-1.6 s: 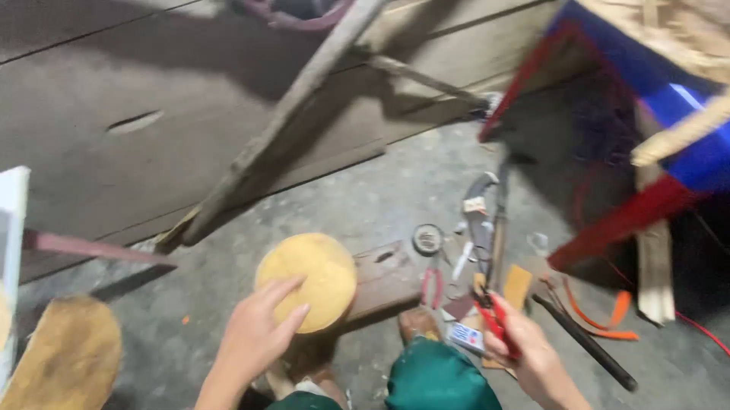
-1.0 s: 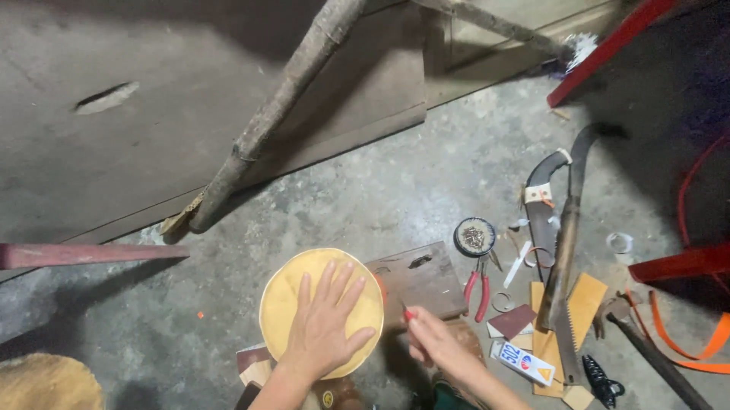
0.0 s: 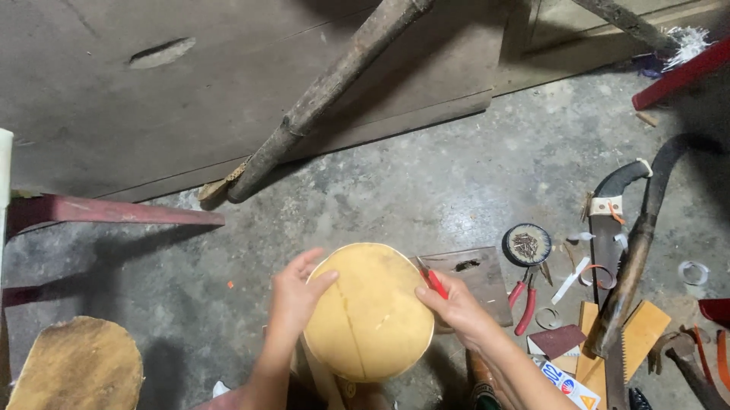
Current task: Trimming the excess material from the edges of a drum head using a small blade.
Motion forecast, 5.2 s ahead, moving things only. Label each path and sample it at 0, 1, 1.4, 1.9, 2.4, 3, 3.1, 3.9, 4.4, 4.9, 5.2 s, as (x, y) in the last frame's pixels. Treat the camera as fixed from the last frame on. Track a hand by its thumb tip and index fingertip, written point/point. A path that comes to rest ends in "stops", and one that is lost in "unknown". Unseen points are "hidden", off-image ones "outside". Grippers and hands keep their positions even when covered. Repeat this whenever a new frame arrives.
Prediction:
small red-handled snips: (433, 280) (446, 325) (445, 323) (444, 321) (447, 317) (441, 312) (440, 312) (435, 307) (443, 311) (435, 306) (431, 306)
left hand: (335, 274)/(324, 252) (434, 333)/(399, 260) (430, 331)/(399, 262) (430, 331)/(399, 264) (433, 329)/(403, 263) (432, 330)/(402, 263) (432, 329)/(401, 263) (433, 332)/(403, 260) (429, 335)/(405, 263) (427, 318)/(406, 257) (431, 321)/(405, 258)
right hand: (415, 289)/(406, 282) (439, 329)/(436, 348) (432, 326)/(434, 346) (433, 326)/(438, 349) (421, 324)/(431, 334) (426, 318)/(432, 340) (427, 318)/(434, 340) (423, 310)/(428, 331) (426, 308)/(426, 333) (416, 302)/(411, 314) (421, 301)/(412, 317)

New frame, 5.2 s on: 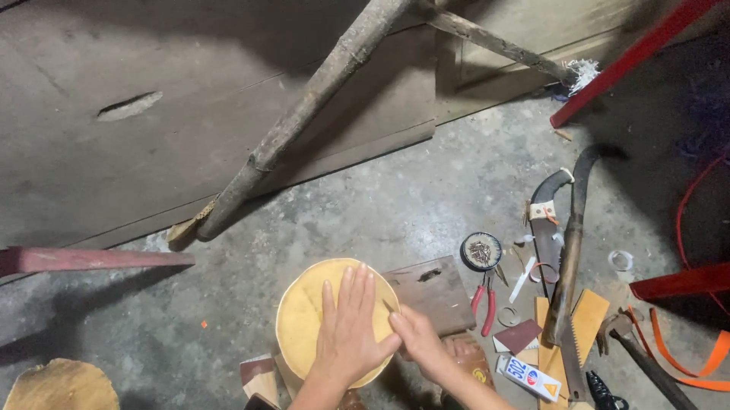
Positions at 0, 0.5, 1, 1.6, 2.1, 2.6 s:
small red-handled snips: (392, 311) (399, 311) (399, 311) (406, 317) (522, 315) (542, 316)
left hand: (399, 329)/(370, 274) (401, 331)/(372, 273) (388, 317)/(374, 274) (388, 317)/(373, 273) (381, 321)/(369, 276) (392, 333)/(370, 277)
right hand: (388, 312)/(382, 329) (391, 307)/(389, 331) (394, 316)/(382, 325) (401, 318)/(394, 336) (514, 320)/(517, 314) (406, 311)/(393, 311)

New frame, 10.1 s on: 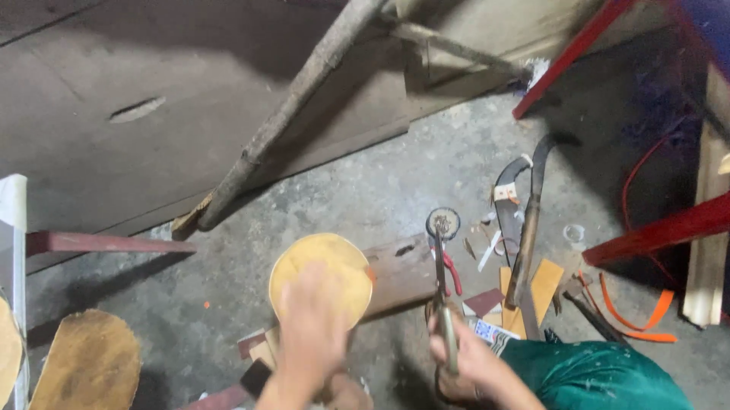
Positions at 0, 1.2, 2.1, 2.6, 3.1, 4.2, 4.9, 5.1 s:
small drum with yellow hide head: (321, 285) (330, 314) (325, 329) (325, 327) (324, 326) (331, 327) stops
large metal scissors: (445, 307) (420, 260) (422, 334) (403, 369) (416, 372) (412, 340) (407, 345) (412, 358)
left hand: (344, 315)/(341, 287) (268, 357)/(270, 359) (344, 315)/(320, 284) (349, 311)/(326, 280) (351, 311)/(328, 280) (399, 371)/(398, 358) (426, 384)/(417, 354) (371, 391)/(371, 339)
right hand: (427, 343)/(432, 343) (419, 274)/(430, 273) (425, 344)/(413, 358) (405, 385)/(401, 382) outside/(417, 382) (434, 365)/(434, 365) (421, 356)/(425, 335) (411, 389)/(409, 379)

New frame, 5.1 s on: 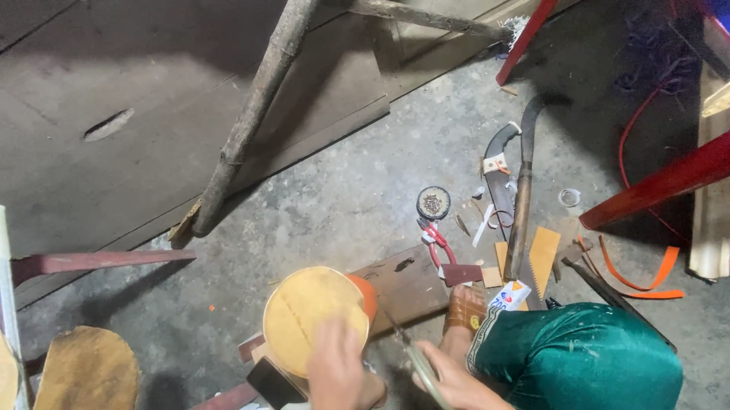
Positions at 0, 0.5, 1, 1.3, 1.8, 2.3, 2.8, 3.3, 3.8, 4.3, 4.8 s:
large metal scissors: (405, 343) (399, 353) (391, 336) (385, 326) (385, 327) (381, 317) (383, 319) (374, 310) (376, 308) (370, 300) (375, 298)
left hand: (362, 380)/(355, 329) (342, 299)/(320, 271) (340, 299)/(320, 270) (339, 299)/(319, 270) (341, 298)/(320, 270) (342, 297)/(318, 268) (343, 298)/(316, 268) (343, 297)/(314, 268) (343, 297)/(298, 276) stops
right hand: (405, 374)/(404, 363) (404, 382)/(395, 369) (398, 363)/(393, 349) (385, 344)/(392, 340) (388, 346)/(390, 348) (372, 335)/(386, 335) (381, 337)/(388, 339) (366, 325)/(383, 329) (379, 307)/(379, 327) (364, 317)/(384, 316) (382, 325)/(386, 313)

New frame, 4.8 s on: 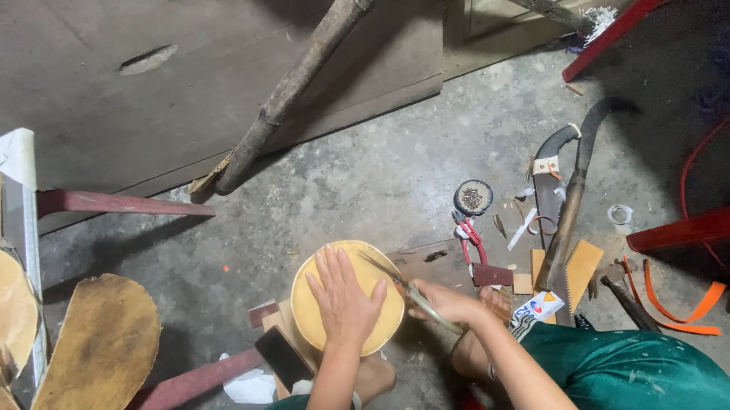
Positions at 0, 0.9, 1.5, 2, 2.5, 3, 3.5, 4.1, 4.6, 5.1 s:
small drum with yellow hide head: (347, 298) (352, 300) (356, 293) stops
large metal scissors: (407, 286) (408, 291) (410, 311) (409, 310) (410, 310) (412, 300) stops
left hand: (381, 280)/(338, 249) (318, 309)/(280, 309) (335, 294)/(330, 280) (388, 278)/(366, 248) stops
right hand: (411, 315)/(417, 303) (402, 312)/(406, 307) (402, 331)/(397, 316) (398, 339)/(402, 319) (402, 328)/(415, 334) (407, 311)/(410, 325) (403, 326)/(408, 314) (403, 316)/(416, 323) (400, 321)/(414, 326) (411, 322)/(413, 326)

